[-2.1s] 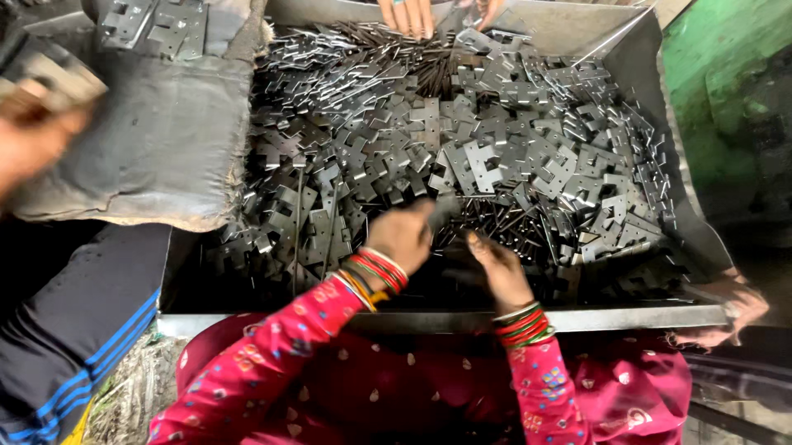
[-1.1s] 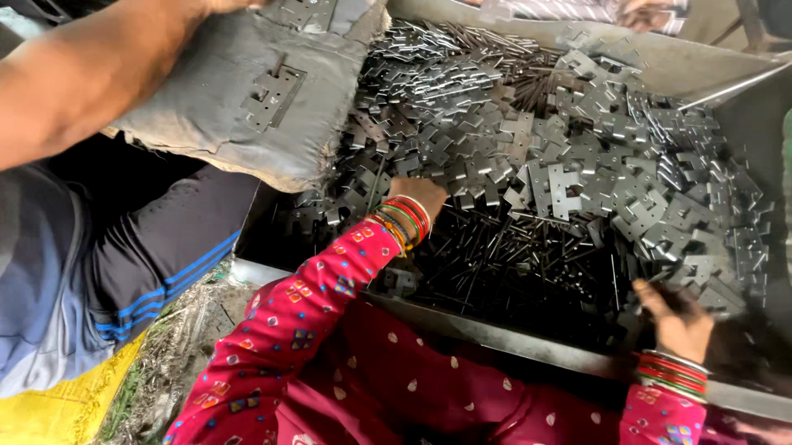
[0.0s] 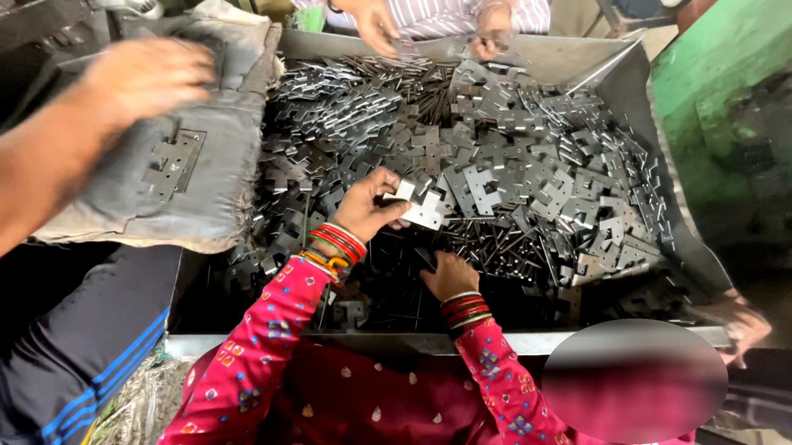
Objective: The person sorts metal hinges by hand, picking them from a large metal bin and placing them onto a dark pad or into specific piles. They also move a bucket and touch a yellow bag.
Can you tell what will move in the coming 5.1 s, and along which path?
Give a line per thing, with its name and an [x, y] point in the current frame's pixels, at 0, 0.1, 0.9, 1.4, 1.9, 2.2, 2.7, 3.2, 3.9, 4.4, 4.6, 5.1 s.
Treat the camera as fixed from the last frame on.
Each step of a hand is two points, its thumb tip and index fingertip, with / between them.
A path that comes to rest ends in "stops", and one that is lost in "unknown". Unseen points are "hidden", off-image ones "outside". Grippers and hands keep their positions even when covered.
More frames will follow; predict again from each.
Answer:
steel hinge: [418, 204] [418, 201] [398, 223] [441, 215] [184, 140] [162, 151] stops
steel hinge: hidden hidden hidden hidden hidden hidden hidden hidden [393, 175] [467, 267] [435, 216] [174, 134]
left hand: [405, 206]/[399, 192] [405, 204]/[401, 194] [396, 190]/[403, 193] [418, 235]/[418, 206] [181, 140]/[179, 125] [156, 135]/[107, 104] [374, 244]/[374, 236] [372, 206]/[375, 196] [364, 187]/[381, 161] [460, 289]/[463, 251] [420, 236]/[421, 216] [173, 142]/[166, 134]
right hand: [421, 273]/[437, 263] [422, 272]/[438, 264] [501, 248]/[490, 244] [479, 269]/[493, 257] [534, 301]/[540, 276] [514, 295]/[519, 279] [557, 265]/[546, 258] [542, 272]/[518, 263] [494, 252]/[493, 251] [489, 253]/[462, 254] [486, 267]/[485, 256] [579, 257]/[604, 253]

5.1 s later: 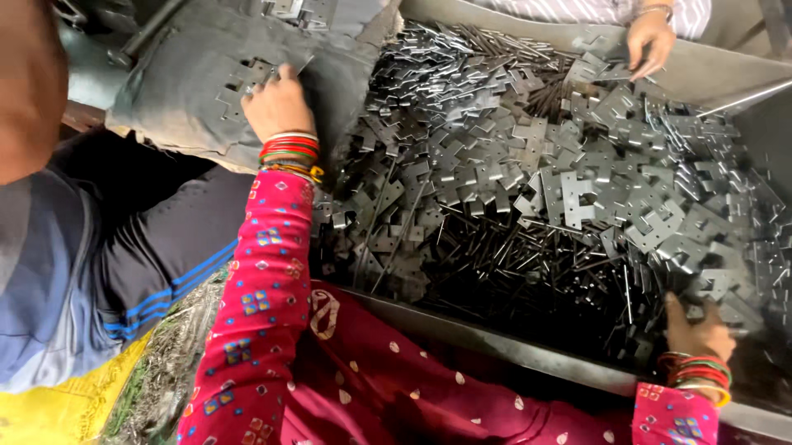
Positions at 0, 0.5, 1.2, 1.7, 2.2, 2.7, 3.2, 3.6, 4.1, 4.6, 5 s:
bent U-shaped metal rod: [386, 229] [386, 229] [386, 229] [455, 101] [446, 222] [463, 305] [510, 414] [521, 379] [528, 359] [527, 347] [530, 349]
steel hinge: [292, 74] [317, 113] stops
left hand: [289, 82]/[286, 73] [409, 177]/[406, 172] [411, 172]/[408, 141] [443, 125]/[449, 119] [438, 269]/[442, 247] [463, 346]/[459, 331] [505, 414]/[508, 391] [506, 389]/[504, 373] [514, 377]/[512, 364] stops
right hand: [666, 299]/[698, 303] [687, 312]/[713, 315] [655, 294]/[690, 302] [459, 304]/[473, 290] [436, 328]/[473, 279] [438, 338]/[455, 308] [464, 334]/[485, 297] [474, 331]/[487, 303] [470, 331]/[484, 310] stops

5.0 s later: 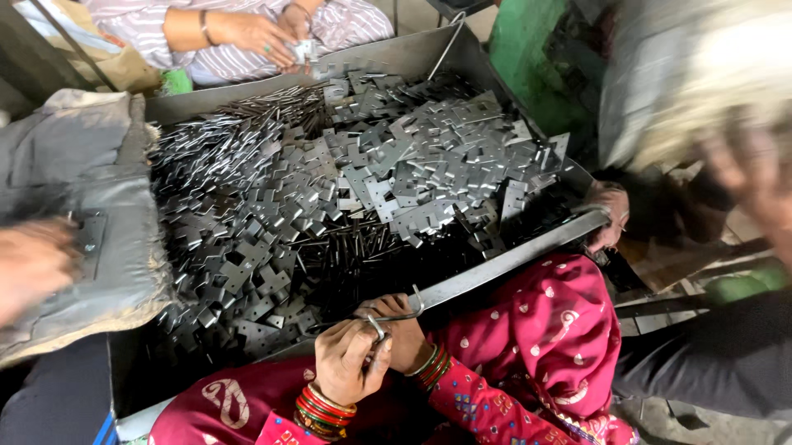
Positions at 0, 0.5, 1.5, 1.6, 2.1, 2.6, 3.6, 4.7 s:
bent U-shaped metal rod: [396, 315] [347, 315] [474, 180] [481, 182] [512, 231] [217, 232] [212, 267] [304, 281]
left hand: [390, 340]/[380, 333] [333, 334]/[332, 325] [370, 279]/[361, 261] [377, 296]/[369, 278] [388, 306]/[373, 304] [405, 302]/[383, 318] [400, 291]/[386, 305] [392, 299]/[382, 303]
right hand: [356, 340]/[358, 314] [341, 359]/[346, 327] [470, 203]/[497, 186] [484, 212]/[506, 183] [519, 269]/[539, 247] [278, 252]/[272, 212] [293, 256]/[259, 229] [389, 275]/[345, 248]

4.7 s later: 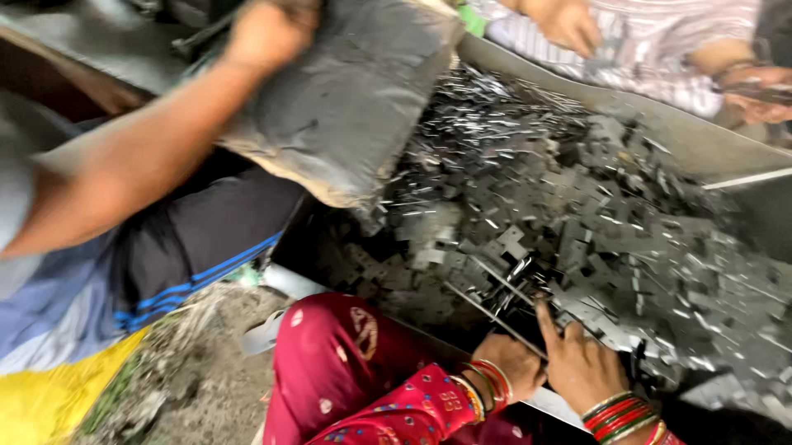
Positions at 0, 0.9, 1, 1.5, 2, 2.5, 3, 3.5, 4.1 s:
bent U-shaped metal rod: [497, 299] [757, 331] [764, 364] outside [788, 383] [741, 383] stops
steel hinge: hidden hidden hidden hidden hidden hidden hidden [554, 247] [604, 316]
left hand: [545, 372]/[529, 364] [551, 360]/[528, 352] [552, 357]/[529, 350] [553, 359]/[532, 349] [549, 358]/[529, 348] [538, 324]/[534, 321] [539, 281]/[527, 269] [525, 210]/[527, 223] [571, 326]/[558, 298]
right hand: [560, 351]/[542, 294] [737, 378]/outside [744, 420]/outside outside [741, 408]/outside [575, 346]/[590, 342] [727, 366]/[703, 357] [524, 301]/[532, 296] [579, 331]/[571, 312]

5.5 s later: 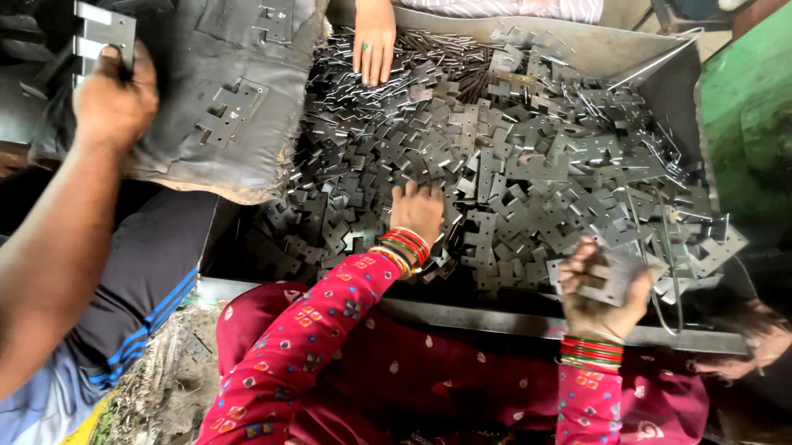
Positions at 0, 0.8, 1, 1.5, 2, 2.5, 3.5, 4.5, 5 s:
steel hinge: hidden [455, 174] [448, 179] [448, 170] [453, 176] [455, 190] [447, 183] [238, 111] [238, 111]
left hand: [439, 219]/[433, 193] [452, 172]/[453, 160] [447, 181]/[446, 161] [442, 175]/[443, 164] [446, 184]/[448, 175] [453, 189]/[451, 178] [446, 205]/[441, 194] [436, 208]/[425, 192] [444, 261]/[453, 254]
right hand: [654, 269]/[590, 240] [468, 258]/[459, 241] [464, 264]/[460, 245] [475, 292]/[475, 271] [489, 299]/[477, 282] [492, 304]/[478, 286] [479, 246]/[480, 231] [516, 264]/[521, 254] [636, 247]/[571, 228]

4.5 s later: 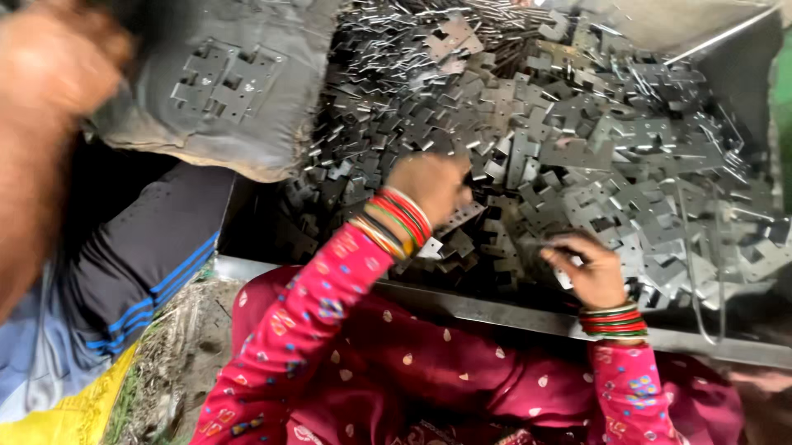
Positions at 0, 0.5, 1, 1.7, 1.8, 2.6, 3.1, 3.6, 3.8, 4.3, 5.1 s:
steel hinge: hidden hidden [505, 156] [498, 188] [496, 181] [509, 190] [198, 72] [211, 64] stops
steel hinge leaf: hidden hidden hidden hidden hidden hidden hidden [525, 221] [609, 248] [564, 232] [599, 247]
left hand: [466, 192]/[455, 174] [470, 247]/[480, 241] [489, 172]/[477, 161] [482, 175]/[477, 164] [483, 171]/[482, 163] [492, 222]/[488, 200] [248, 88]/[235, 62] [467, 185]/[457, 175] [471, 223]/[467, 212] [477, 190]/[471, 180] [481, 159]/[484, 150]
right hand: [547, 256]/[554, 245] [689, 249]/[614, 223] [490, 290]/[488, 274] [478, 289]/[477, 268] [479, 281]/[478, 265] [541, 229]/[511, 225] [495, 231]/[528, 219] [527, 231]/[531, 227] [664, 242]/[612, 231] [560, 245]/[548, 230] [621, 226]/[607, 219]

